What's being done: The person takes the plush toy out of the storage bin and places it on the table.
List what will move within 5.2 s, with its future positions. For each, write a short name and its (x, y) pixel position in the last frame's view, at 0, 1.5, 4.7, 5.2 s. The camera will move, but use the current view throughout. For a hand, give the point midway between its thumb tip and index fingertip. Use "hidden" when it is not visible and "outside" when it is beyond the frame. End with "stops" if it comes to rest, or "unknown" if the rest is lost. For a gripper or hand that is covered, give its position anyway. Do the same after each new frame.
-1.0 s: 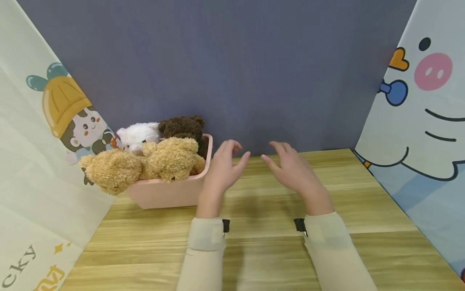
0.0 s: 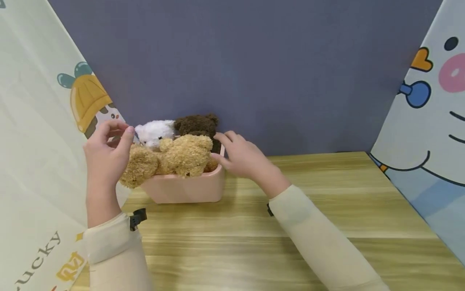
tan teddy bear: (189, 158) (189, 158) (198, 162) (198, 159)
left hand: (128, 128) (127, 169) unknown
right hand: (212, 145) (212, 161) (201, 150) (200, 145)

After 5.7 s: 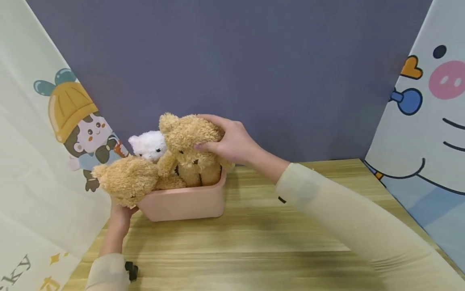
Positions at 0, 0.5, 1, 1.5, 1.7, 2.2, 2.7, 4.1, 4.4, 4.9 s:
tan teddy bear: (193, 154) (202, 136) (227, 107) (260, 124) (262, 139) (259, 161) (261, 164) (261, 160) (262, 160) (265, 161)
left hand: (120, 182) (138, 190) (144, 191) stops
right hand: (196, 131) (216, 105) (252, 71) (271, 93) (269, 110) (266, 131) (267, 138) (261, 134) (259, 129) (231, 115)

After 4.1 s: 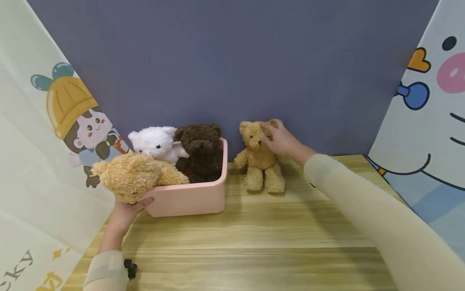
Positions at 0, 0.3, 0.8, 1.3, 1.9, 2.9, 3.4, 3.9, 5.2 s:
tan teddy bear: (262, 157) (264, 158) (274, 166) stops
tan teddy bear: (136, 177) (136, 177) (136, 177) (136, 177) (136, 177) (125, 178) (126, 179) (133, 179) (152, 170)
right hand: (262, 130) (260, 125) (232, 111) (184, 116) (139, 142) (119, 179) (121, 185) (128, 179) (156, 167)

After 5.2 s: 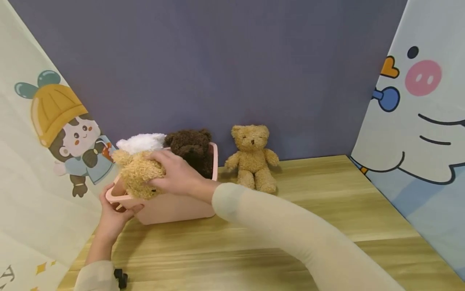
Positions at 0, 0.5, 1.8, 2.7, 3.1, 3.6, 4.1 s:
tan teddy bear: (142, 175) (148, 164) (202, 130) (252, 130) (272, 131) (298, 129) (315, 137)
left hand: (126, 195) (124, 195) (121, 188) stops
right hand: (146, 171) (151, 151) (223, 104) (284, 105) (301, 104) (315, 106) (329, 116)

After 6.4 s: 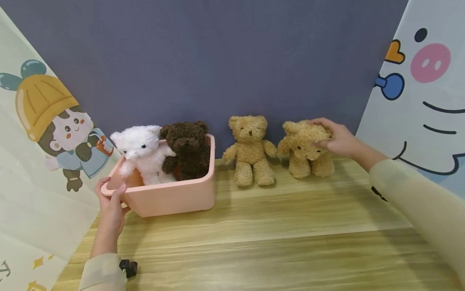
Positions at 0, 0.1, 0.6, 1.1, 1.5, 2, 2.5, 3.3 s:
right hand: (312, 133) (312, 133) (315, 136) (314, 137) (315, 132) (311, 121) (308, 126) (277, 103)

